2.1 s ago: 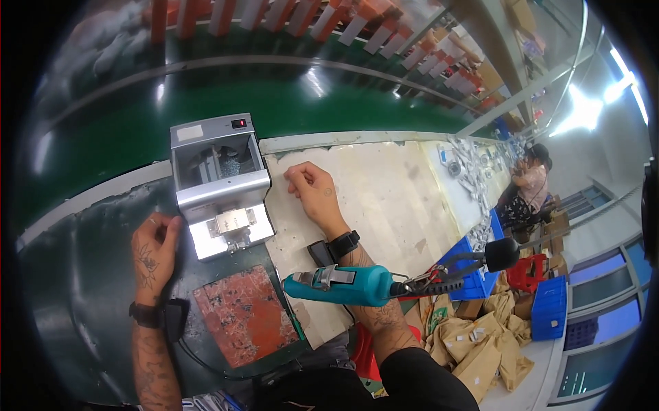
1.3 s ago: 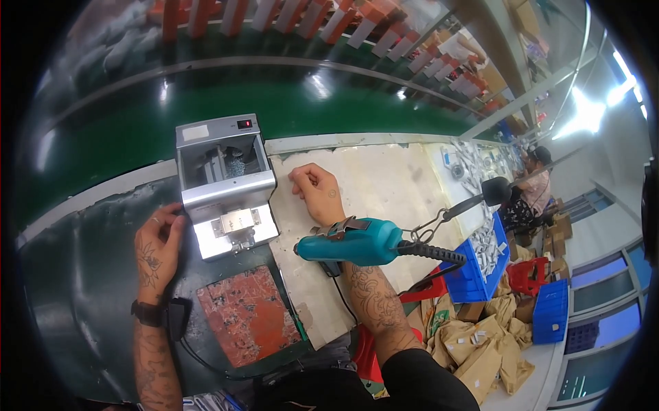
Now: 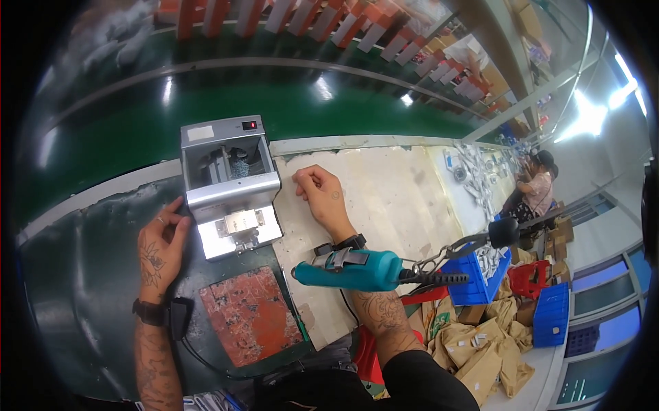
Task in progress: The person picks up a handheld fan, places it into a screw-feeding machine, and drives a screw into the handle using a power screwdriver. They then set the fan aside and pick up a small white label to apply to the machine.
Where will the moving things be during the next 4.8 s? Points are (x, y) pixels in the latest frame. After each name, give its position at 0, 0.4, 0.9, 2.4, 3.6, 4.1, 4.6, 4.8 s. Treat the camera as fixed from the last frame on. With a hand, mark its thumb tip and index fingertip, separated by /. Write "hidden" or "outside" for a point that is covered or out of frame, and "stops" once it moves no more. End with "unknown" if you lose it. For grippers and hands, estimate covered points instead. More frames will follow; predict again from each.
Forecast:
left hand: (184, 220)/(181, 225) (184, 221)/(180, 227) (189, 222)/(185, 224) (188, 218)/(179, 235) (183, 219)/(175, 236) stops

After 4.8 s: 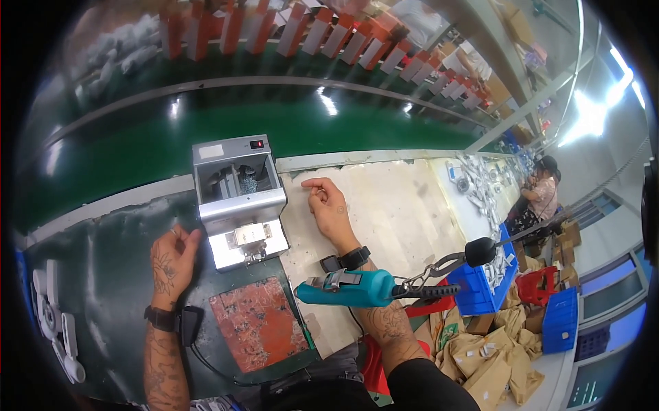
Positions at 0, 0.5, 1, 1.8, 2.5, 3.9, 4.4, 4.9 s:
left hand: (193, 231)/(184, 248) (194, 232)/(185, 248) (194, 232)/(185, 248) (194, 231)/(185, 247) (195, 232)/(187, 249) (210, 229)/(203, 242) stops
right hand: (310, 200)/(304, 187) (311, 200)/(304, 185) (313, 199)/(304, 185) (310, 193)/(309, 180) (314, 197)/(312, 180) (332, 184)/(334, 174) (332, 182)/(330, 173) (325, 185)/(324, 179)

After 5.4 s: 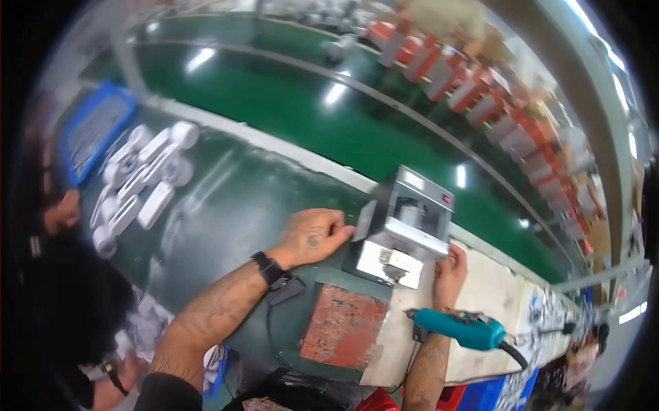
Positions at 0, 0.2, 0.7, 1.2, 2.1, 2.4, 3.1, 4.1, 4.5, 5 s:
left hand: (350, 229)/(334, 232) (342, 228)/(326, 231) (340, 226)/(321, 230) (334, 221)/(316, 226) (333, 220)/(315, 224) (334, 220)/(316, 224) (333, 220)/(315, 224) (342, 227)/(326, 229) stops
right hand: (443, 256)/(447, 245) (435, 253)/(440, 242) (432, 255)/(438, 242) (430, 253)/(435, 241) (427, 251)/(434, 238) (429, 252)/(434, 239) (429, 253)/(434, 241) (435, 253)/(438, 243) stops

